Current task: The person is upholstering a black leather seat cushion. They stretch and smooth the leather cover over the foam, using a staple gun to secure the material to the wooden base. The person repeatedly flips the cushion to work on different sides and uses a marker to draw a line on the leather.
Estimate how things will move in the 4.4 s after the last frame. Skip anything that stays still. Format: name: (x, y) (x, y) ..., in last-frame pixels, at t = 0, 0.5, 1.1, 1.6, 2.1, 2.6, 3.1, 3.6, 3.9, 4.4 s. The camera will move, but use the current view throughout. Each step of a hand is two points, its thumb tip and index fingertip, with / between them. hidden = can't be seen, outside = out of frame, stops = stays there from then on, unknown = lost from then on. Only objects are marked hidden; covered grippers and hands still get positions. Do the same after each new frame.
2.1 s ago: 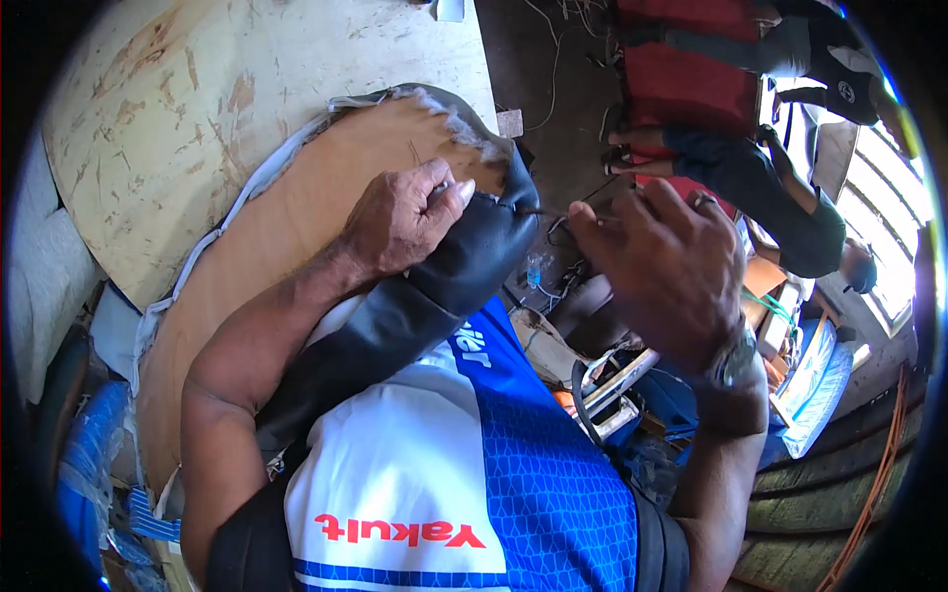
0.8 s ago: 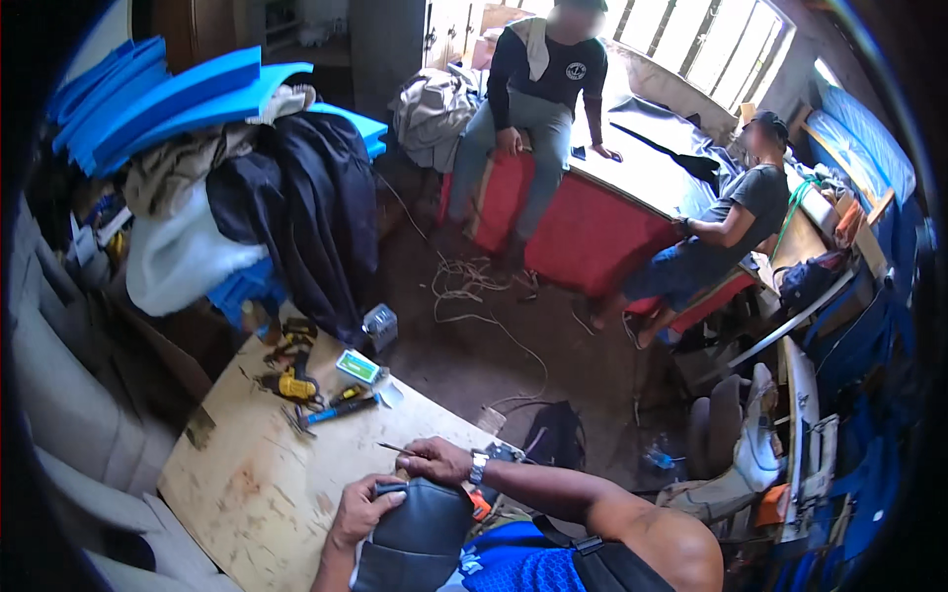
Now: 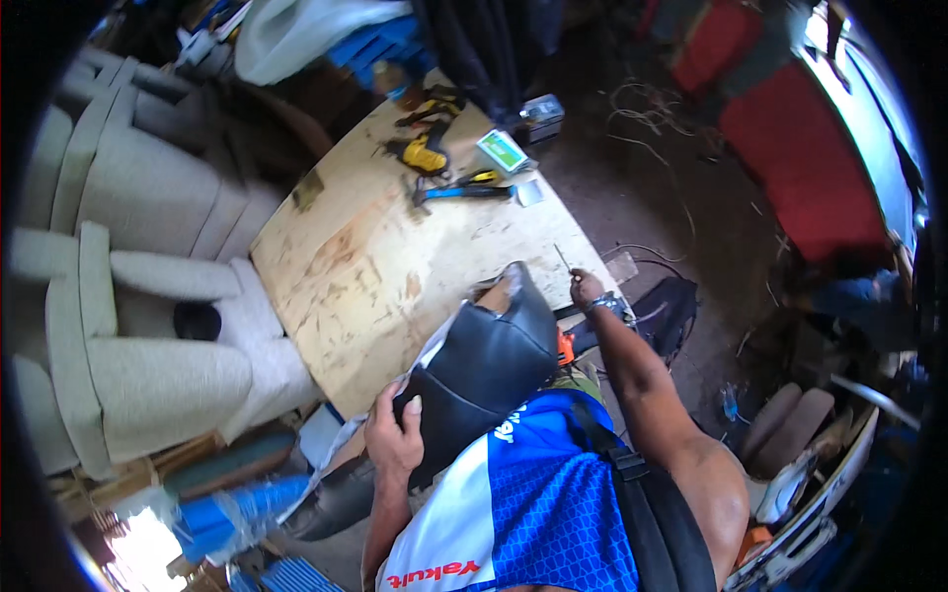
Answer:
black leather seat cushion with wooden base: (452, 385) (420, 421) (395, 452) (419, 406) (445, 413) (410, 433) (417, 429) (425, 438) (427, 442) (435, 436)
thin screwdriver with black handle: (566, 263) (476, 238) stops
left hand: (414, 402)/(394, 385) (362, 418)/(370, 376) (305, 449)/(326, 414) (404, 389)/(401, 354) (465, 345)/(465, 335) (439, 302)/(452, 289) (372, 305)/(432, 338) (374, 327)/(447, 340) (394, 383)/(462, 358) (469, 410)/(466, 374)
right hand: (572, 279)/(569, 272) (491, 205)/(478, 209) (426, 343)/(437, 329) (420, 479)/(412, 471) (471, 419)/(465, 393) (351, 503)/(339, 488) (396, 468)/(375, 449) (457, 429)/(440, 404) (491, 405)/(473, 374) (557, 347)/(563, 320)

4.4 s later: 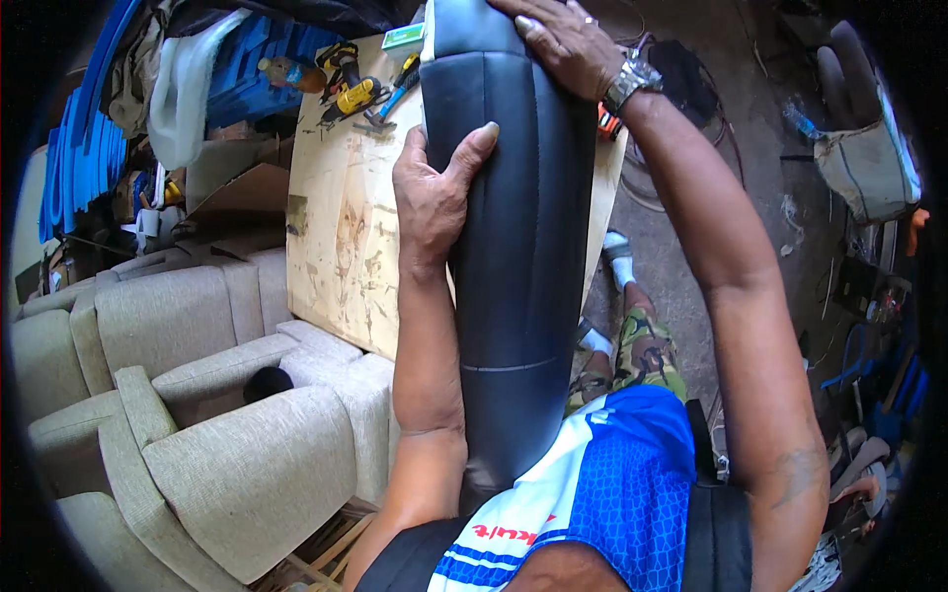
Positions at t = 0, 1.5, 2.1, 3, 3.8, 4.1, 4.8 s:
black leather seat cushion with wooden base: (515, 244) (482, 157) (501, 183) (521, 191) (516, 214) (495, 206) (471, 227)
left hand: (496, 130)/(472, 120) (382, 35)/(396, 29) outside/(407, 24) (449, 29)/(453, 62) (432, 38)/(432, 29) (406, 36)/(422, 35) (384, 55)/(391, 51)
right hand: (525, 21)/(506, 3) (536, 132)/(537, 67) (424, 8)/(448, 17) outside outside (513, 431)/(483, 403) (449, 38)/(431, 17)

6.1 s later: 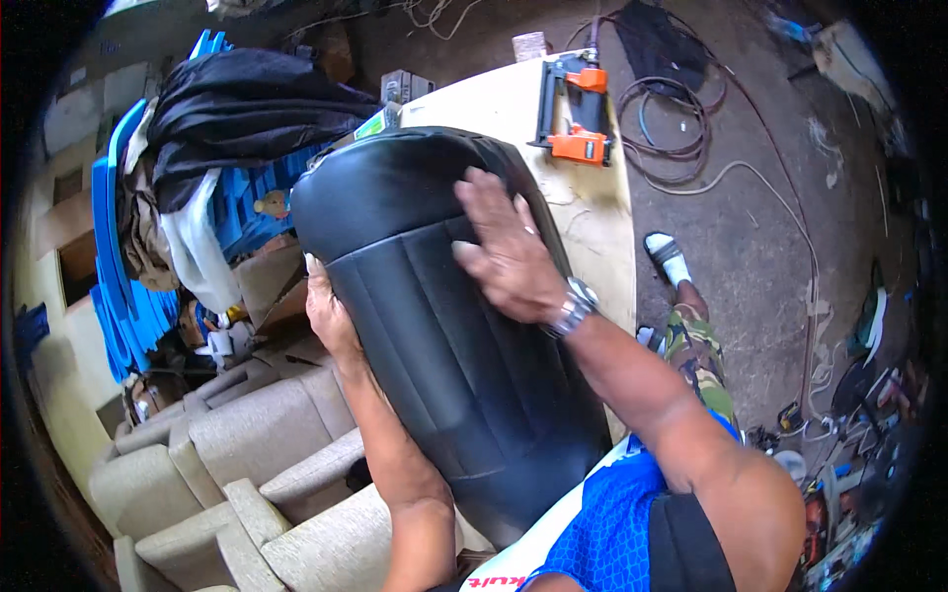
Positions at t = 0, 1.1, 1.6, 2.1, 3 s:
black leather seat cushion with wooden base: (452, 340) (492, 301) (511, 291) (520, 296) (539, 379)
left hand: (307, 263)/(338, 241) (359, 206)/(384, 209) (352, 202)/(391, 195) (329, 200)/(366, 184) (360, 363)/(385, 345)
right hand: (458, 255)/(467, 184) (463, 112)/(474, 71) (492, 50)/(504, 48) (462, 30)/(497, 76) (382, 217)/(358, 194)

